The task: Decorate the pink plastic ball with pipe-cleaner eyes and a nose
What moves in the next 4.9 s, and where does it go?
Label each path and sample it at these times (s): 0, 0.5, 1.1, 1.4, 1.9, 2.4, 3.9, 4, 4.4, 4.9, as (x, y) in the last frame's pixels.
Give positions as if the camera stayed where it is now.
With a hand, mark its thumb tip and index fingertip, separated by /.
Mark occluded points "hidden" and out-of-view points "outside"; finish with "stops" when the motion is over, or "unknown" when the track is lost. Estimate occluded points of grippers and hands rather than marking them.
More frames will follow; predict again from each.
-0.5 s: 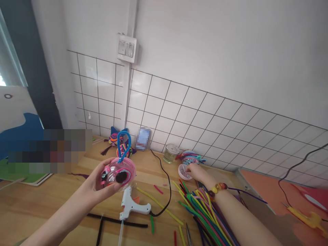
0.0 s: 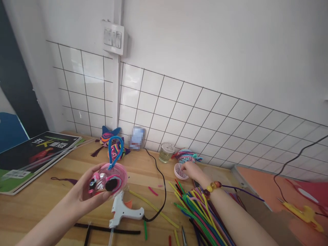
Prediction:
pink plastic ball with blue loop: (109, 180) (110, 180) (113, 179) (113, 180) (114, 182) (114, 182) (116, 182) (115, 182) (116, 183) (116, 185)
left hand: (115, 182)/(108, 166) (116, 182)/(108, 166) (119, 182)/(111, 167) (119, 184)/(112, 167) (118, 186)/(111, 168) (119, 185)/(111, 169) (122, 185)/(114, 169) (122, 185)/(114, 169) (122, 185)/(114, 170) (121, 193)/(116, 171)

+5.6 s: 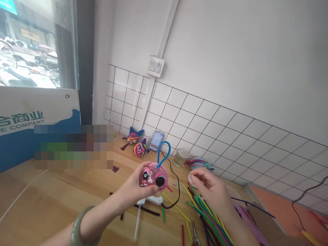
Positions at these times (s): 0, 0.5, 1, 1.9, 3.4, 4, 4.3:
pink plastic ball with blue loop: (155, 177) (158, 182) (158, 184) stops
small shiny eye bead: (191, 175) (168, 194) (166, 194) stops
left hand: (160, 186)/(155, 165) (165, 195)/(158, 168) (165, 198)/(158, 168) (162, 201)/(159, 170) (164, 200)/(161, 171) stops
right hand: (193, 176)/(190, 177) (171, 196)/(168, 196) (168, 197)/(167, 198) (169, 200)/(167, 202) (167, 198)/(166, 199) (167, 196)/(166, 197) (167, 196)/(167, 194)

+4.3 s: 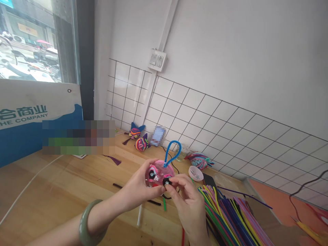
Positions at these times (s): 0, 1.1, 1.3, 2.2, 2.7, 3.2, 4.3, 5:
pink plastic ball with blue loop: (161, 175) (149, 159) (150, 158) (145, 153) (144, 152) (145, 153) stops
white hot glue gun: hidden (146, 188) (146, 188) (166, 176) (176, 182) (172, 181) (175, 182) (176, 182)
small shiny eye bead: (167, 182) hidden hidden (149, 221) stops
left hand: (166, 187)/(162, 164) (156, 165)/(149, 150) (155, 165)/(149, 149) (151, 159)/(145, 144) (151, 159)/(144, 143) (153, 161)/(146, 144) stops
right hand: (169, 185)/(168, 184) (157, 222)/(152, 225) (154, 223)/(150, 221) (166, 179)/(164, 178) (170, 188)/(168, 185) stops

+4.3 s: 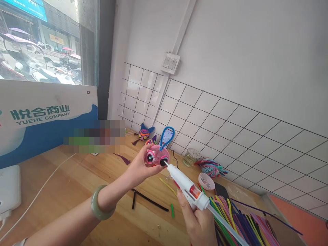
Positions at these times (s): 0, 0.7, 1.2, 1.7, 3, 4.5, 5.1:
pink plastic ball with blue loop: (157, 156) (157, 157) (157, 156) (156, 156) (156, 154) (171, 179) (170, 179)
white hot glue gun: (188, 189) (189, 188) (188, 188) (202, 188) (169, 200) stops
small shiny eye bead: (159, 226) (159, 226) (159, 226) (159, 226) hidden (179, 188) (177, 186)
left hand: (166, 164)/(158, 147) (166, 165)/(158, 147) (166, 165)/(159, 147) (164, 163)/(156, 146) (162, 161)/(156, 145) (178, 193)/(172, 168) (177, 190)/(171, 167)
right hand: (178, 194)/(177, 191) (180, 193)/(178, 191) (179, 193)/(177, 190) (191, 192)/(187, 195) (167, 226)/(161, 225) (182, 192)/(178, 192) (181, 191)/(176, 187)

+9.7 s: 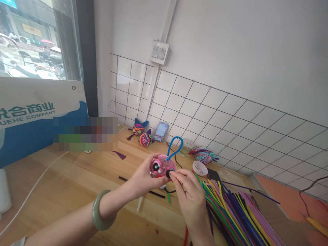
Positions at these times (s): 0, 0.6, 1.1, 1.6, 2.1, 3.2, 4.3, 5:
pink plastic ball with blue loop: (162, 168) (162, 167) (163, 168) (162, 165) (165, 170) (187, 164) (187, 163) (181, 163)
left hand: (171, 178)/(164, 158) (171, 177)/(164, 157) (171, 179)/(165, 158) (170, 176)/(163, 155) (172, 178)/(167, 160) (160, 159)/(158, 167) (164, 190)/(154, 203) (172, 178)/(170, 197)
right hand: (175, 177)/(169, 174) (175, 177)/(170, 173) (176, 178)/(169, 175) (181, 177)/(177, 170) (176, 176)/(178, 162) (197, 167)/(188, 160) (200, 165)/(190, 155) (191, 169)/(178, 158)

